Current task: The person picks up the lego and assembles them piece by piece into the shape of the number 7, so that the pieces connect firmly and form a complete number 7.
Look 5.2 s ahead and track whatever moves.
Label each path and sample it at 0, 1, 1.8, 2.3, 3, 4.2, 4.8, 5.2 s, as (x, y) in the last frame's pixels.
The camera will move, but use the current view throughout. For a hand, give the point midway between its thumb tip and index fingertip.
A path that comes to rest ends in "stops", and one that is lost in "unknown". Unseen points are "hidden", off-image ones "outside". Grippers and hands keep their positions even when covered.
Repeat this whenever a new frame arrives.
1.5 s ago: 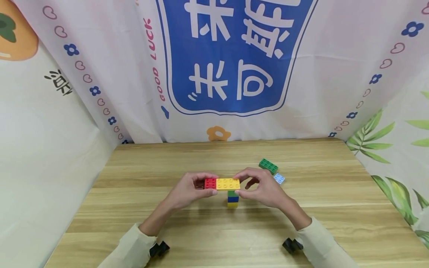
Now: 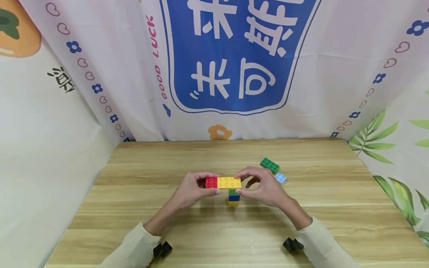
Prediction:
long green lego brick: (270, 165) (270, 165) (270, 165) (269, 166) (270, 166) (269, 166) (266, 161) (260, 162)
right hand: (229, 185) (253, 164) (266, 162) (266, 164) (265, 166) (265, 165) (263, 163) (257, 163)

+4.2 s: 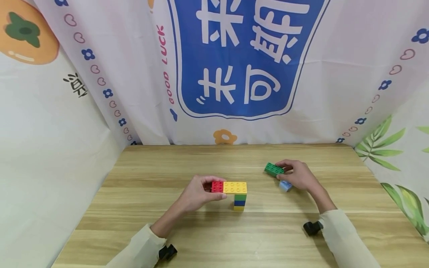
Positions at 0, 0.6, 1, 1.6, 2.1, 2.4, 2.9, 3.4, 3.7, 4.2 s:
long green lego brick: (274, 170) (271, 165) (265, 166) (254, 170) (243, 174) (237, 179) (230, 183) (227, 183) stops
right hand: (270, 170) (267, 167) (262, 167) (252, 172) (242, 176) (236, 180) (228, 183) (225, 184) stops

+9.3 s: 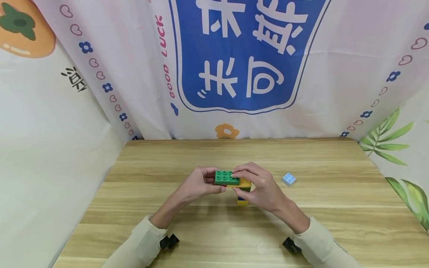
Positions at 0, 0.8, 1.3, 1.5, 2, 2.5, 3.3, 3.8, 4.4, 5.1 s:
small light blue lego brick: (289, 179) (289, 179) (289, 179) (289, 179) (289, 179) (289, 179) (290, 180) (290, 179) (279, 177) (271, 175)
right hand: (227, 184) (237, 180) (263, 176) (270, 175) (277, 172) (283, 173) (282, 178) (282, 179) (272, 176) (262, 174)

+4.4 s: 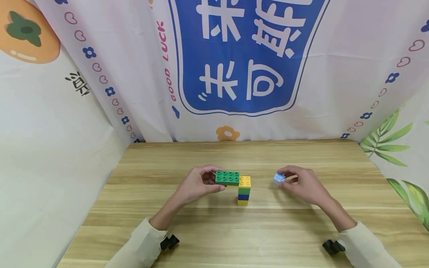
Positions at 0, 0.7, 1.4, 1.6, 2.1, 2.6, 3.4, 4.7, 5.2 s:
small light blue lego brick: (280, 178) (270, 176) (261, 174) (257, 174) (248, 176) stops
right hand: (272, 178) (262, 175) (253, 175) (249, 175) (240, 177) (238, 179) (239, 181) (240, 180) (244, 179)

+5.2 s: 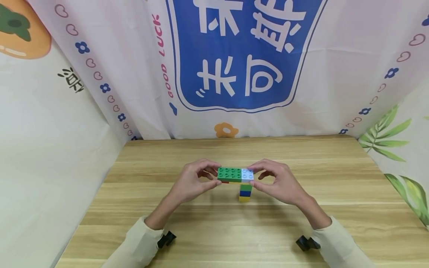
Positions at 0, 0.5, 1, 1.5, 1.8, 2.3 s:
small red lego plate: (225, 182) (225, 180) (227, 176) (226, 169) (225, 170) (224, 174)
long green lego brick: (230, 174) (229, 172) (231, 168) (230, 163) (229, 165) (229, 168)
small light blue lego brick: (247, 175) (248, 174) (248, 169) (245, 164) (244, 165) (242, 168)
left hand: (215, 176) (215, 172) (217, 168) (217, 163) (217, 164) (216, 169)
right hand: (243, 176) (243, 175) (244, 169) (241, 163) (239, 164) (238, 168)

